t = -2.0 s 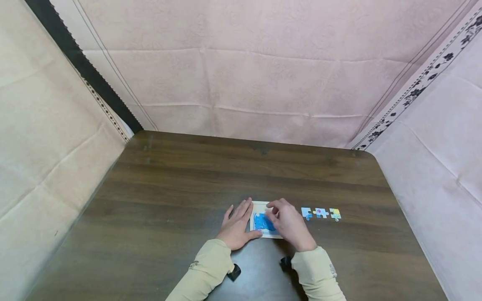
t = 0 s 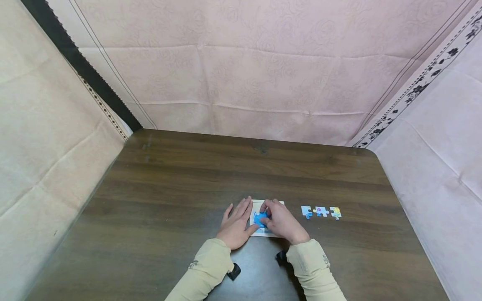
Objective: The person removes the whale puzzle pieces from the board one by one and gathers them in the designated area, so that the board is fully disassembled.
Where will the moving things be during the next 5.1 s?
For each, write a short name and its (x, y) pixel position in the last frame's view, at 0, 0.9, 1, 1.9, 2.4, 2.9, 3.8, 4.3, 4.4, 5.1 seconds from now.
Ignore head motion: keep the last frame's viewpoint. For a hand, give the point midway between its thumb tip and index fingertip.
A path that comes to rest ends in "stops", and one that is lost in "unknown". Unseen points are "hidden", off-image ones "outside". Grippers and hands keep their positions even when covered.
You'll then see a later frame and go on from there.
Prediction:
blue whale puzzle piece with pale straight edge: (258, 218) (258, 217) (258, 217) (258, 217) (258, 217) (258, 217) (261, 213) (279, 210) (287, 211) (309, 229)
right hand: (259, 217) (258, 217) (258, 217) (261, 217) (262, 217) (258, 217) (263, 212) (282, 210) (290, 211) (311, 225)

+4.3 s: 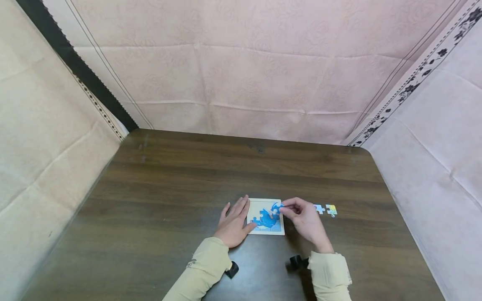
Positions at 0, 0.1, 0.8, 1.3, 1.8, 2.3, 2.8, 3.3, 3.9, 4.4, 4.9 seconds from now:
blue whale puzzle piece with pale straight edge: (276, 208) (284, 209) (305, 226) stops
right hand: (279, 208) (287, 208) (307, 223) (308, 222) (308, 222) (307, 222) (303, 216) (273, 214) (262, 214) stops

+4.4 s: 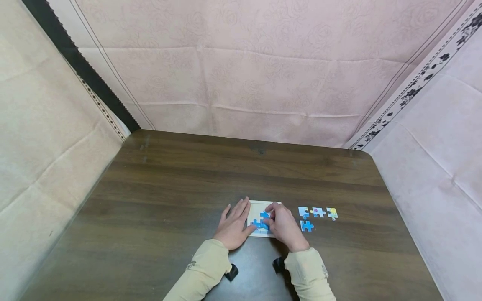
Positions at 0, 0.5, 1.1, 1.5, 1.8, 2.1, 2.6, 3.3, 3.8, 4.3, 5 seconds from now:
solid blue whale body puzzle piece: (265, 217) (265, 216) (265, 216) (265, 216) (265, 215) (265, 215) (265, 215) (265, 214) (265, 215) (270, 216) (314, 217)
right hand: (264, 217) (263, 217) (263, 217) (264, 217) (263, 216) (263, 216) (264, 217) (266, 214) (265, 214) (270, 213) (316, 213)

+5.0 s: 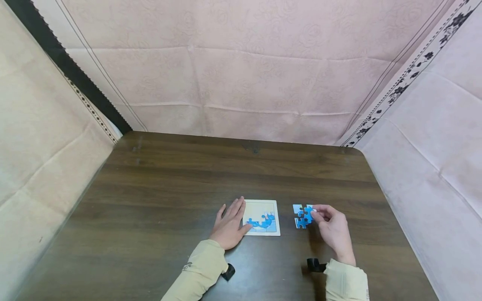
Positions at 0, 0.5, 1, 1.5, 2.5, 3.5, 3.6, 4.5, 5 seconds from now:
solid blue whale body puzzle piece: (309, 214) (317, 224) stops
right hand: (310, 210) (319, 220) (317, 221) (318, 222) (317, 222) (317, 222) (317, 222) (317, 222) (316, 212)

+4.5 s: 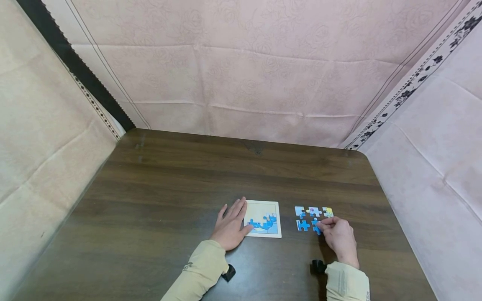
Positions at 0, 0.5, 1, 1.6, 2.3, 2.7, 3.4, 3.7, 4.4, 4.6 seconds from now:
right hand: (319, 225) (318, 215) (299, 212) (279, 214) (272, 217) stops

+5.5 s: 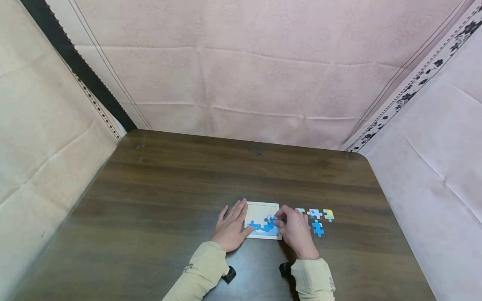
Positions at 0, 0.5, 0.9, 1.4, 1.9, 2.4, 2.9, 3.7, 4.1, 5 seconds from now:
light blue whale tail puzzle piece: (271, 220) (271, 219) (269, 218) (269, 218) (270, 219) (270, 220) (271, 220) (270, 220) (277, 215) (328, 220)
right hand: (273, 221) (272, 219) (270, 218) (269, 216) (272, 216) (273, 218) (273, 219) (269, 223) (277, 217) (330, 218)

